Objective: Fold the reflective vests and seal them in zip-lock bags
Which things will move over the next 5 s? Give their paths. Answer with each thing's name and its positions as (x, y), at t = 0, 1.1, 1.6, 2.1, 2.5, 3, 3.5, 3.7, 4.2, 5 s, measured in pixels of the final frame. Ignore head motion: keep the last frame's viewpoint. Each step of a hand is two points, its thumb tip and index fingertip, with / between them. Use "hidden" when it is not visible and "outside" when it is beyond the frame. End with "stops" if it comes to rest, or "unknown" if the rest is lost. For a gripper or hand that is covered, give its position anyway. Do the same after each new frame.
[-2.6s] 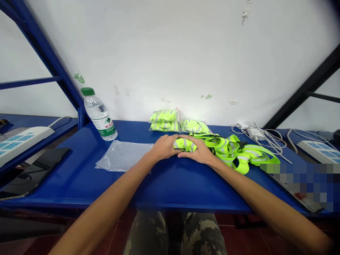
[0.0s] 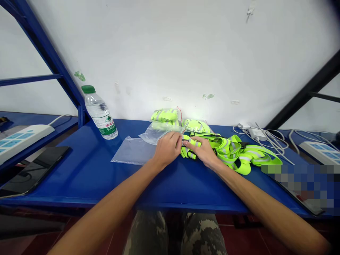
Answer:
neon yellow reflective strap vest: (189, 147) (192, 146) (191, 143) (186, 142) (184, 139) (182, 138) (176, 131) (175, 132) (172, 132) (177, 135)
clear zip-lock bag: (160, 132) (173, 129) (184, 129) (182, 130) (181, 129) (178, 131) (176, 133) (176, 134) (174, 136) (177, 136)
left hand: (181, 138)/(181, 140) (188, 141)/(187, 143) (199, 155)/(193, 146) (183, 142)/(182, 142) (189, 149)/(182, 137) (188, 147)/(181, 136) (172, 143)/(179, 137) (178, 145)/(183, 140) (175, 145)/(180, 141) (175, 160)/(184, 155)
right hand: (183, 142)/(185, 141) (188, 137)/(192, 138) (193, 133)/(197, 140) (187, 151)/(190, 139) (187, 147)/(191, 140) (189, 140)/(192, 140) (189, 141)/(189, 144) (187, 144)/(190, 141) (193, 147)/(190, 148) (191, 153)/(189, 154)

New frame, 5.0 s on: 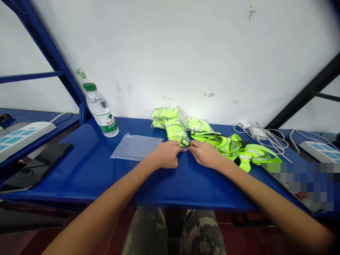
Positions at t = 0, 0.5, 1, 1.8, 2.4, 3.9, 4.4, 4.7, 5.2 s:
neon yellow reflective strap vest: (177, 133) (176, 133) (184, 134) (171, 140) (173, 144) (174, 148) stops
clear zip-lock bag: (177, 135) (177, 135) (185, 134) (175, 139) (176, 142) (177, 148) stops
left hand: (176, 158)/(184, 153) (177, 152)/(181, 151) (185, 140)/(187, 130) (188, 127)/(178, 128) (190, 129)/(182, 132) (194, 132)/(189, 130) (193, 133)/(191, 134) (194, 133)/(191, 134) (198, 137)/(193, 137)
right hand: (191, 151)/(189, 152) (189, 153)/(187, 150) (198, 139)/(195, 140) (190, 140)/(190, 142) (190, 143)/(192, 144) (191, 142)/(191, 144) (192, 140)/(192, 142) stops

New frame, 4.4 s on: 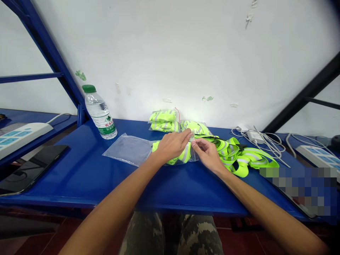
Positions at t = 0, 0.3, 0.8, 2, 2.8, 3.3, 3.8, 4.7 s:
left hand: (192, 136)/(189, 137) (192, 137)/(190, 137) (196, 141)/(192, 140) (195, 141)/(193, 138) (193, 138)/(190, 138) (190, 135)/(187, 136) (187, 131)/(185, 132) (190, 134)/(183, 140)
right hand: (191, 143)/(191, 145) (191, 143)/(191, 145) (193, 143)/(193, 146) (194, 141)/(192, 144) (194, 142)/(194, 148) (193, 145)/(197, 153) (192, 147)/(197, 155) (180, 160)/(182, 151)

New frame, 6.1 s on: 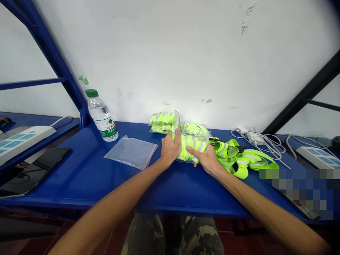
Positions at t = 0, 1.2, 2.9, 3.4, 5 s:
neon yellow reflective strap vest: (189, 148) (192, 123) hidden hidden (196, 122)
clear zip-lock bag: (189, 148) (192, 123) hidden hidden (197, 122)
clear zip-lock bag: (131, 152) (157, 151) (170, 157) stops
neon yellow reflective strap vest: (237, 157) (237, 157) (195, 130) (190, 136) (184, 136)
left hand: (178, 130)/(178, 137) (178, 149)/(180, 146) unknown
right hand: (187, 149)/(187, 144) (196, 120)/(200, 119) (207, 127)/(205, 124) (198, 131)/(199, 127) (217, 123)/(226, 116)

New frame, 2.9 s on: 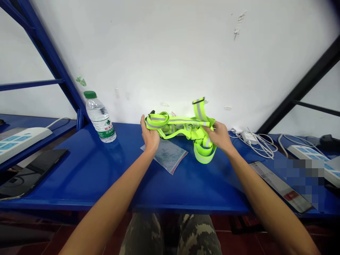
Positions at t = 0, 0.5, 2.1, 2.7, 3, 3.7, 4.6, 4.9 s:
neon yellow reflective strap vest: (191, 130) (187, 136) (181, 136) (187, 139) (187, 139) (181, 136) (180, 140) (175, 138)
right hand: (203, 127)/(201, 125) (194, 131)/(195, 127) (213, 124)/(221, 117) (201, 131)/(201, 125) (212, 122)/(207, 121) (192, 149)/(189, 149) (192, 138)/(192, 143) (183, 148)/(183, 142)

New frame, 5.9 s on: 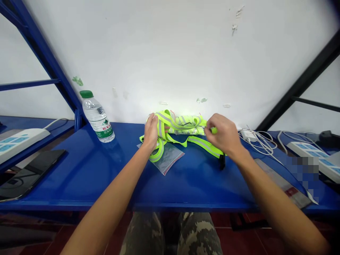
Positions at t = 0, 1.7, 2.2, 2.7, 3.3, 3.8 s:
neon yellow reflective strap vest: (181, 134) (186, 127) (181, 133) (176, 138) (184, 130) (187, 137)
right hand: (203, 129)/(204, 131) (208, 115)/(208, 114) (204, 133)/(200, 126) (186, 142)/(183, 133) (214, 106)/(215, 102) (211, 116)/(214, 108)

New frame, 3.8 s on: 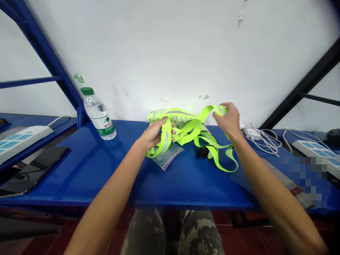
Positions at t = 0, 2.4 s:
left hand: (168, 117)/(173, 127) (167, 124)/(171, 120)
right hand: (214, 113)/(217, 105) (189, 149)/(180, 138)

